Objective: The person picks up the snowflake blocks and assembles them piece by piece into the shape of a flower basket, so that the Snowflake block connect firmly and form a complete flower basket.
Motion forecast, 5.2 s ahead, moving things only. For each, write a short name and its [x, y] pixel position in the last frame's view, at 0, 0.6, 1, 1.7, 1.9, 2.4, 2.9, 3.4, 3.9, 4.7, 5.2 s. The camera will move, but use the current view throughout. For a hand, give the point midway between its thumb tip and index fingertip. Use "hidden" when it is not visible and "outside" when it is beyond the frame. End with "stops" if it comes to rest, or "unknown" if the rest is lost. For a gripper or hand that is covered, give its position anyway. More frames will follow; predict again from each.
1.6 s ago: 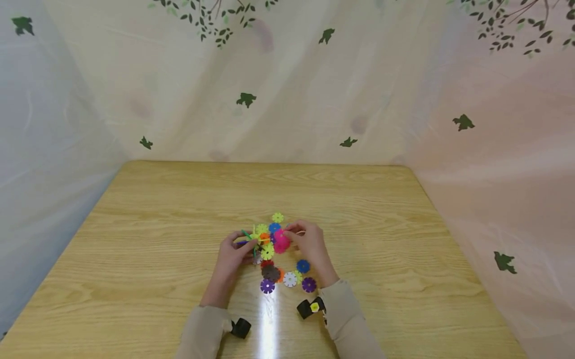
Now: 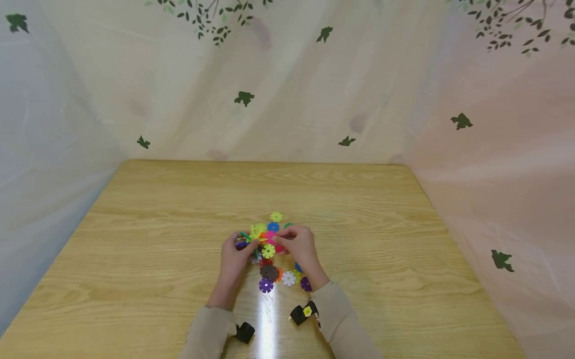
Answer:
multicolored snowflake block assembly: [254, 239] [248, 233] [245, 233] [250, 235] [251, 235] [253, 239] [255, 241] [257, 240] [255, 239] [256, 240] [259, 242]
pink snowflake block: [271, 237] [263, 237] [257, 236] [261, 243] [262, 244] [264, 249] [266, 252] [270, 251] [262, 250] [258, 254] [260, 257]
yellow snowflake block: hidden hidden hidden [270, 230] [267, 231] [269, 235] [272, 239] [272, 238] [268, 236] [268, 245] [271, 248]
pink snowflake block: hidden hidden hidden [278, 246] [278, 246] [278, 246] [278, 246] [278, 246] [278, 246] [277, 235] [275, 236]
left hand: [256, 238] [247, 231] [241, 229] [250, 233] [251, 235] [254, 236] [256, 237] [258, 238] [252, 235] [252, 235] [257, 237]

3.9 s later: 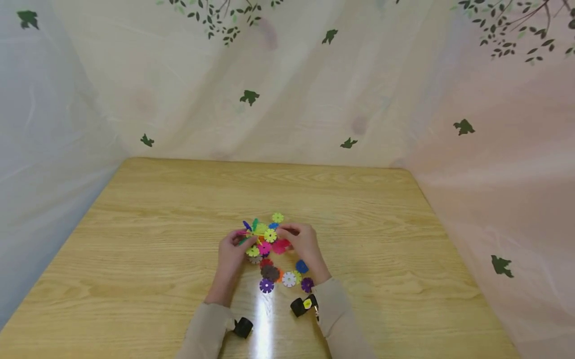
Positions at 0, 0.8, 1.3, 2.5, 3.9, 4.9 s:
pink snowflake block: [264, 248] [260, 253] [262, 255] [250, 251] [253, 264] [236, 234]
yellow snowflake block: [270, 235] [271, 244] [273, 247] [261, 244] [265, 261] [249, 242]
pink snowflake block: [279, 245] [279, 234] [278, 235] [265, 233] [274, 252] [261, 242]
red snowflake block: hidden hidden hidden [287, 237] [275, 238] [271, 234]
left hand: [254, 234] [255, 234] [260, 236] [246, 232] [258, 239] [245, 226]

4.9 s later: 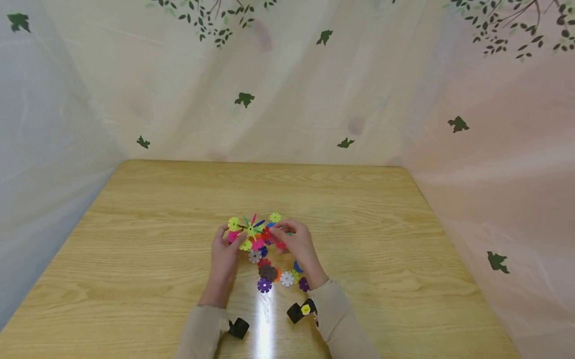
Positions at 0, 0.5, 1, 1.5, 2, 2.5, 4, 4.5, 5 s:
multicolored snowflake block assembly: [249, 232] [231, 229] [244, 235] [251, 239] [252, 239] [257, 243] [250, 239] [252, 242] [255, 244]
pink snowflake block: [233, 236] [212, 233] [226, 235] [234, 237] [236, 236] [241, 240] [233, 233] [235, 234] [239, 234]
yellow snowflake block: [245, 244] [226, 241] [236, 247] [242, 250] [244, 250] hidden hidden hidden hidden
pink snowflake block: [258, 243] [238, 241] [246, 251] [251, 256] [253, 256] [256, 259] [245, 255] [247, 258] [249, 259]
red snowflake block: [268, 235] [248, 231] [258, 244] [264, 250] [265, 250] [269, 253] [259, 254] [261, 258] [262, 261]
brown snowflake block: [270, 273] [269, 272] [281, 244] [273, 237] [273, 238] [275, 241] [267, 240] [269, 243] [270, 248]
brown snowflake block: [265, 271] [265, 273] [286, 249] hidden hidden hidden [274, 228] [271, 231] [271, 238]
left hand: [241, 228] [223, 225] [238, 229] [245, 231] [248, 230] [252, 232] stops
right hand: [272, 230] [270, 271] [285, 245] [276, 233] [276, 232] [277, 235] [280, 226] [275, 230] [274, 232]

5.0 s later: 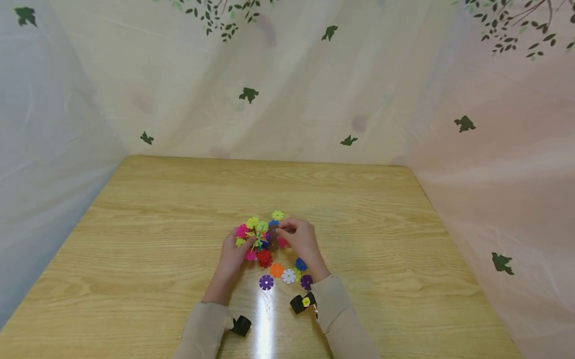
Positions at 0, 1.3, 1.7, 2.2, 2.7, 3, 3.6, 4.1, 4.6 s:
pink snowflake block: [242, 230] [241, 221] [244, 222] [249, 225] [249, 225] [251, 225] [250, 228] [251, 226] [253, 223]
pink snowflake block: [282, 241] [282, 241] [283, 241] [277, 227] stops
right hand: [277, 229] [282, 238] [286, 237] [280, 223] [277, 224] stops

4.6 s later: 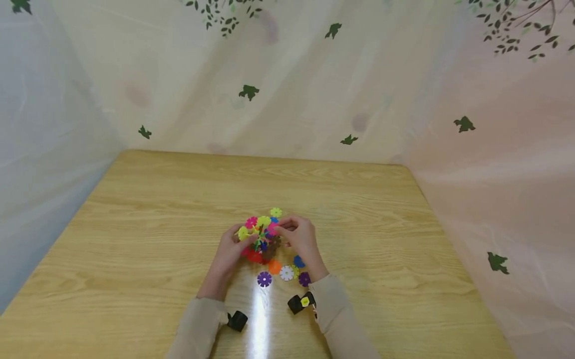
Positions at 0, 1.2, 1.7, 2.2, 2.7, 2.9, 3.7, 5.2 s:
multicolored snowflake block assembly: [260, 238] [275, 223] [288, 219] [299, 214] [301, 216] [299, 219] [251, 220] [258, 243]
green snowflake block: [290, 225] [290, 225] [290, 225] [290, 225] [290, 225] [290, 225] [290, 225] [281, 235]
left hand: [256, 231] [261, 231] [272, 226] [281, 220] [292, 218] [295, 215] [253, 215] [260, 239]
right hand: [276, 226] [294, 225] [308, 222] [321, 218] [323, 217] [320, 218] [301, 227] [285, 230]

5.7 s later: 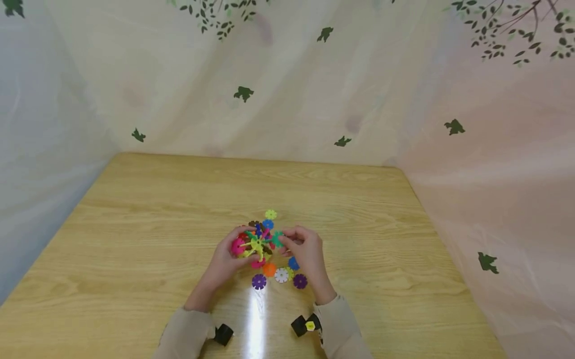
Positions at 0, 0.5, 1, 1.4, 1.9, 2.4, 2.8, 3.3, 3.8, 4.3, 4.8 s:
multicolored snowflake block assembly: [255, 244] [260, 247] [258, 243] [258, 243] [259, 248] [264, 256] [264, 255] [267, 260] [266, 259] stops
green snowflake block: [278, 238] [281, 243] [280, 237] [279, 237] [280, 243] [283, 258] stops
blue snowflake block: [294, 263] [294, 263] [294, 263] [295, 263] [296, 236] [285, 240] [285, 244] [287, 247] [284, 250] [283, 247] [284, 245]
right hand: [280, 236] [284, 239] [292, 247] [294, 262] [296, 230] [286, 235] [286, 240] stops

